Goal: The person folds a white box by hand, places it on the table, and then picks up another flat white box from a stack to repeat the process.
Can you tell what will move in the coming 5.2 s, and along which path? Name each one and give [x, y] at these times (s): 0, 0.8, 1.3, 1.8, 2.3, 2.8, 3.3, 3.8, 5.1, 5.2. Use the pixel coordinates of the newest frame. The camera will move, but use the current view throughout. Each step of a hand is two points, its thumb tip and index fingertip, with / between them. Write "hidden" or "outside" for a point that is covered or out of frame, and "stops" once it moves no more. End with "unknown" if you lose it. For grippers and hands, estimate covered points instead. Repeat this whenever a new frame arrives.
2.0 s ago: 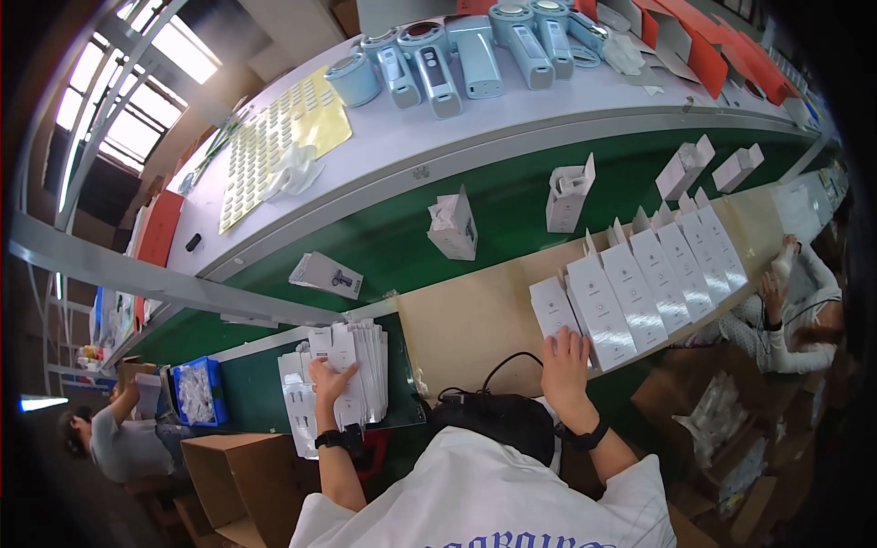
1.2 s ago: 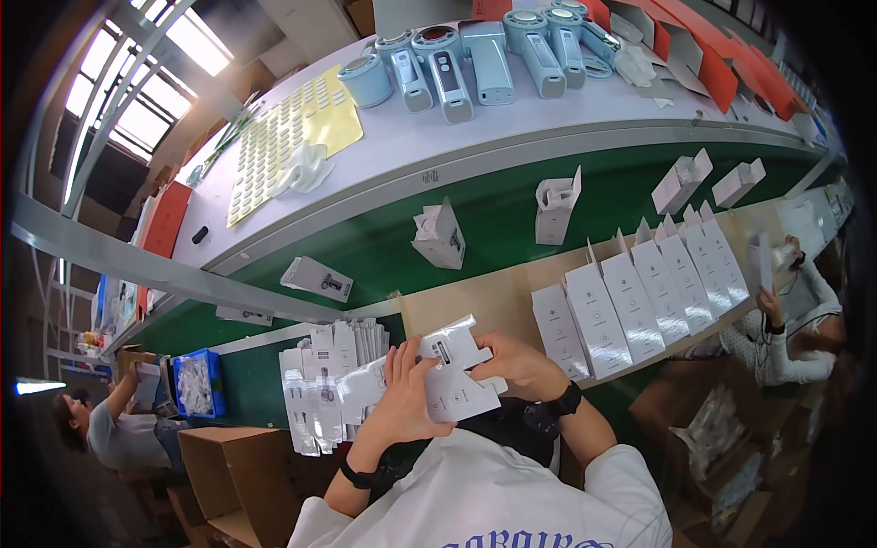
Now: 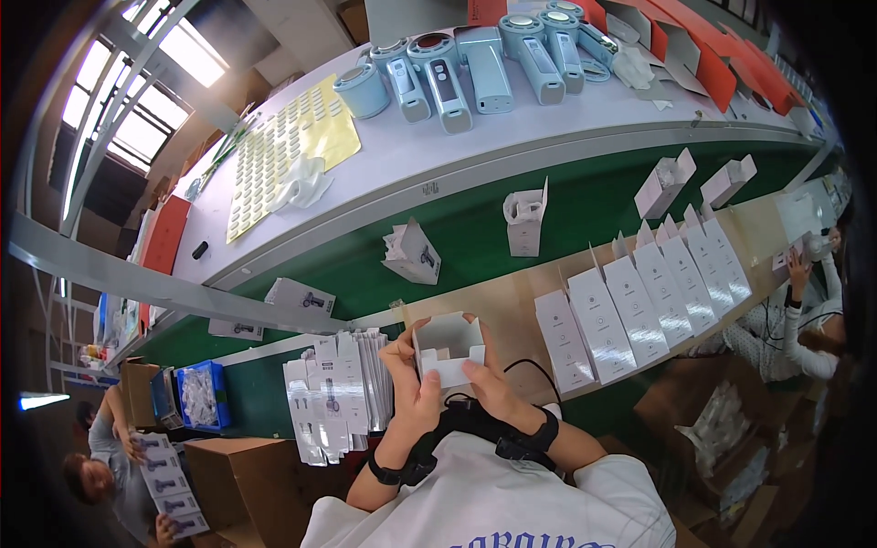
white carton box: [449, 351] [444, 366] [440, 368] [434, 372] [553, 319] [556, 329] [567, 326] [617, 302] [666, 280] [666, 280]
white carton box: hidden hidden hidden [342, 391] [344, 376] [345, 371] [341, 369] [343, 369] [432, 369] [430, 371]
white carton box: [600, 325] [600, 325] [600, 325] [600, 325] [600, 325] [600, 325] [605, 317] [651, 297] [696, 280] [696, 280]
white carton box: [636, 310] [636, 310] [636, 310] [636, 310] [636, 310] [636, 310] [647, 309] [682, 292] [722, 275] [722, 275]
white carton box: [663, 295] [663, 295] [663, 295] [663, 295] [663, 295] [663, 295] [674, 293] [706, 281] [740, 268] [740, 268]
white carton box: [688, 284] [688, 284] [688, 284] [688, 284] [688, 284] [688, 284] [700, 284] [726, 273] [755, 263] [755, 263]
white carton box: [710, 271] [710, 271] [710, 271] [710, 271] [710, 271] [710, 271] [719, 271] [739, 262] [768, 257] [768, 257]
white carton box: [728, 260] [728, 260] [728, 260] [728, 260] [728, 260] [728, 260] [735, 263] [755, 256] hidden hidden
left hand: [435, 367]/[411, 350] [429, 377]/[437, 358] [426, 372]/[419, 346] [426, 381]/[409, 355] [363, 371]/[323, 357] [364, 378]/[325, 364] [358, 377]/[322, 364] [358, 377]/[321, 364] [455, 417]/[430, 342] [456, 418]/[429, 341]
right hand: [461, 365]/[457, 317] [460, 358]/[443, 328] [446, 372]/[440, 338] [459, 353]/[447, 325] [551, 382]/[540, 355] [484, 368]/[488, 350] [520, 333]/[538, 324] [570, 310]/[585, 298] [481, 379]/[462, 366] [481, 381]/[462, 368]

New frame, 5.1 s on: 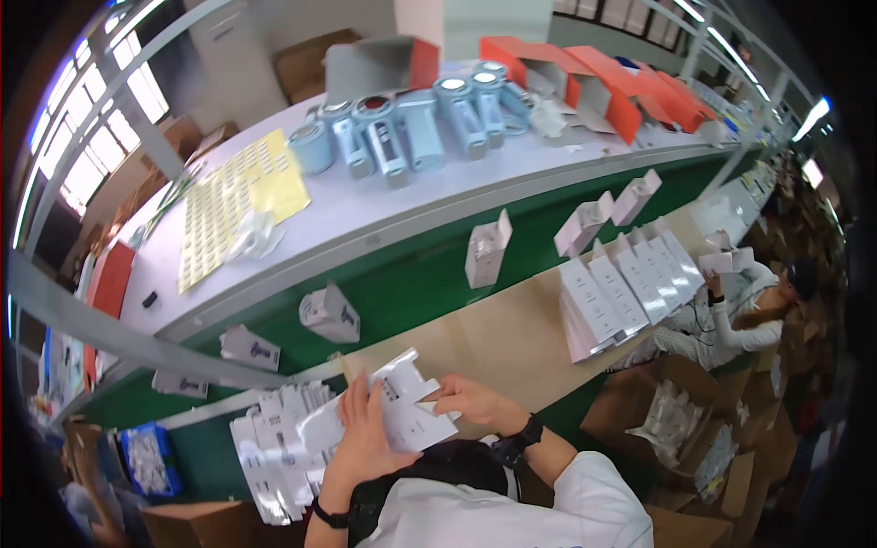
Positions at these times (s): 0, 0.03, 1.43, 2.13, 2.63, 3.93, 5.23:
left hand: [412, 454]/[377, 386] [413, 455]/[377, 385] [408, 431]/[380, 397] [396, 443]/[370, 407] [394, 424]/[361, 402] [377, 424]/[355, 414] [371, 417]/[372, 399]
right hand: [431, 415]/[410, 406] [431, 416]/[411, 407] [413, 402]/[406, 352] [414, 409]/[398, 363] [407, 412]/[389, 366] [409, 415]/[385, 367] [394, 399]/[386, 377]

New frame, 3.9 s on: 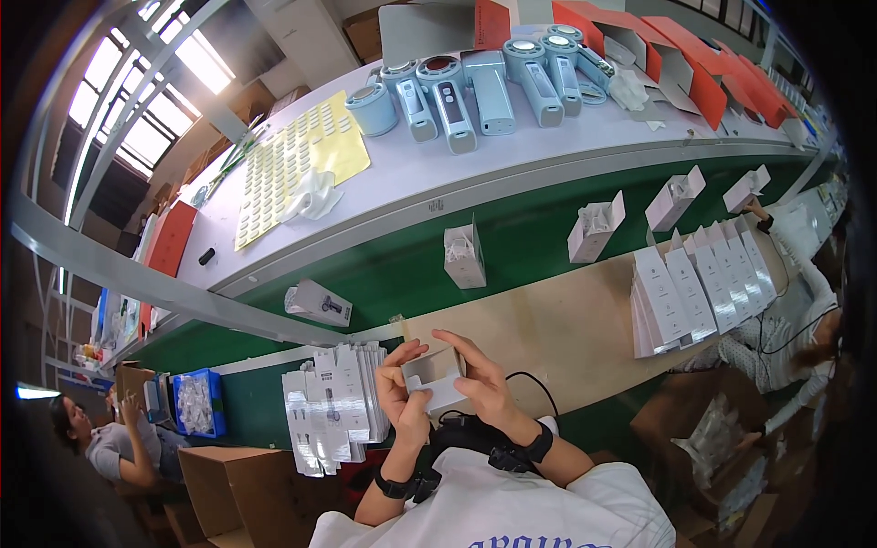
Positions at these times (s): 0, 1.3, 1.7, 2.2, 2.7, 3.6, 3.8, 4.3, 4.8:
white carton box: [434, 379] [429, 380] [436, 378] [441, 378] [444, 379] [481, 359] [600, 319] [623, 331] [625, 333]
white carton box: hidden hidden hidden hidden hidden [346, 397] [346, 397] [341, 391] [403, 395]
left hand: [425, 393]/[404, 380] [420, 385]/[424, 367] [432, 385]/[421, 364] [435, 379]/[424, 364] [450, 396]/[437, 353] [502, 441]/[486, 398] [366, 379]/[326, 361] [363, 392]/[323, 381] [433, 433]/[407, 373]
right hand: [458, 389]/[442, 335] [447, 370]/[443, 346] [445, 374]/[447, 349] [443, 369]/[447, 349] [451, 366]/[449, 343] [498, 367]/[488, 348] [584, 364]/[601, 332] [587, 351]/[604, 323] [452, 389]/[435, 375]

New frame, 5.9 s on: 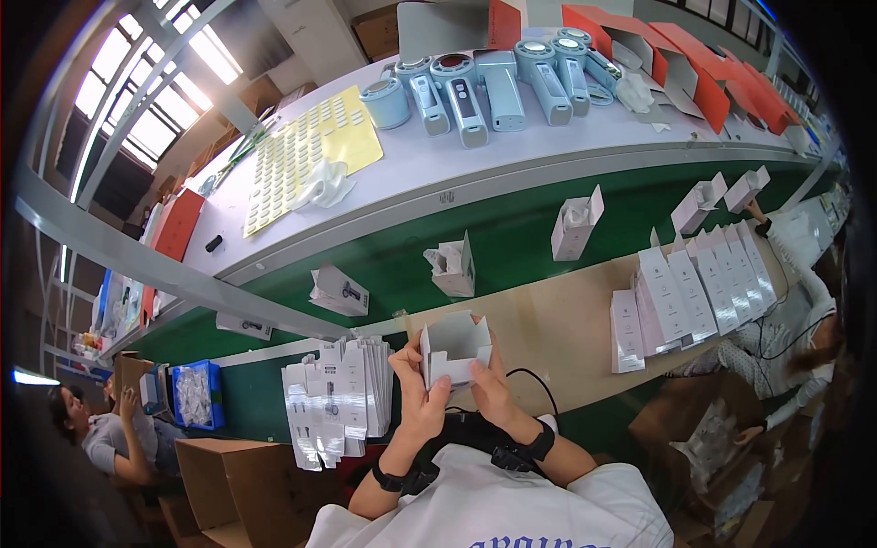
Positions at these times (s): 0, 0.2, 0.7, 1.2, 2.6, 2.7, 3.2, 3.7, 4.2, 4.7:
white carton box: [455, 351] [456, 351] [457, 350] [449, 368] [444, 366] [446, 365] [447, 369] [457, 377] [613, 304] [630, 318]
left hand: [449, 375]/[423, 357] [446, 374]/[421, 351] [442, 367]/[416, 329] [433, 382]/[420, 347] [433, 375]/[432, 353] [434, 375]/[432, 354] [436, 374]/[429, 348] [471, 409]/[440, 351] [364, 378]/[322, 361] [374, 393]/[335, 366]
right hand: [472, 363]/[473, 319] [469, 357]/[469, 322] [464, 362]/[467, 326] [456, 369]/[459, 333] [450, 367]/[448, 337] [449, 368]/[449, 337] [453, 360]/[447, 338] [467, 353]/[459, 323] [597, 351]/[609, 320] [531, 355]/[539, 333]

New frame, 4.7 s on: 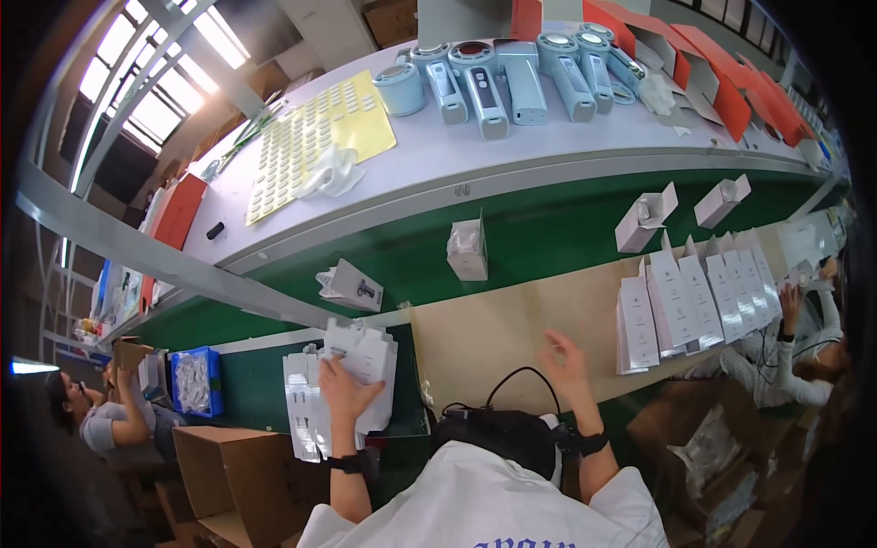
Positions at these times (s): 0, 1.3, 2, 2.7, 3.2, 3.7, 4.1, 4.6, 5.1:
white carton box: [356, 370] [476, 347] [468, 356] [455, 363] [453, 366] [457, 363] [449, 365] stops
left hand: [377, 385]/[337, 356] [470, 376]/[441, 337] [447, 372]/[442, 343] [434, 371]/[427, 349] [432, 375]/[423, 358] [433, 372]/[433, 356] [421, 366]/[426, 346] [431, 361]/[427, 347] [439, 363]/[423, 333]
right hand: [539, 355]/[547, 332] [495, 351]/[492, 312] [480, 348]/[471, 313] [464, 346]/[458, 321] [469, 338]/[462, 320] [457, 335]/[458, 326] [458, 352]/[450, 328] [453, 360]/[449, 332] [453, 352]/[447, 328]

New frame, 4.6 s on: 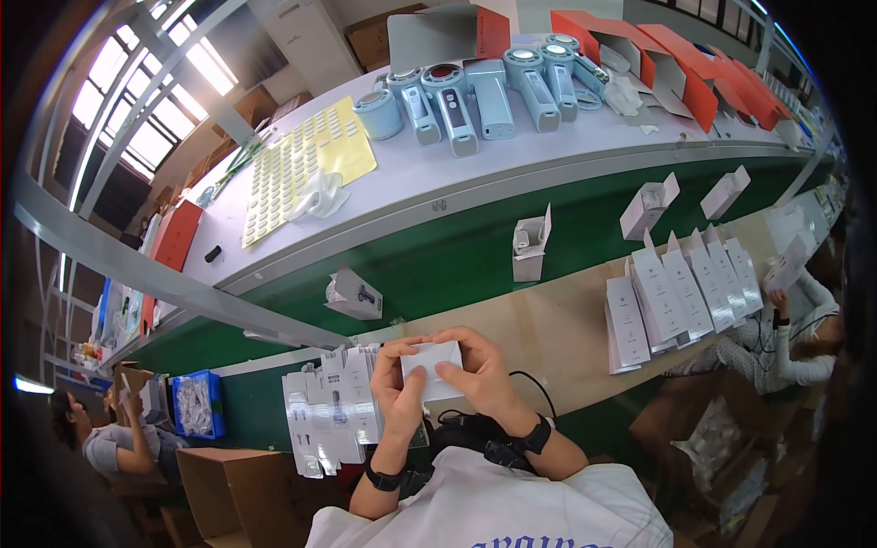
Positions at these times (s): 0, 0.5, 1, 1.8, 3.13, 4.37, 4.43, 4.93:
white carton box: [432, 371] [434, 370] [480, 349] [625, 306] stops
white carton box: hidden hidden [360, 395] [361, 386] [447, 360] [456, 371] [454, 370] [446, 373]
left hand: [420, 369]/[416, 356] [428, 371]/[411, 343] [469, 410]/[429, 353] [390, 402]/[351, 375] [460, 386]/[422, 358] [446, 395]/[422, 353] [447, 392]/[423, 355] [429, 380]/[416, 357]
right hand: [441, 366]/[435, 340] [441, 359]/[433, 337] [495, 364]/[493, 333] [496, 366]/[495, 347] [469, 364]/[478, 323] [469, 376]/[458, 325] [467, 375]/[457, 326] [459, 368]/[449, 327]

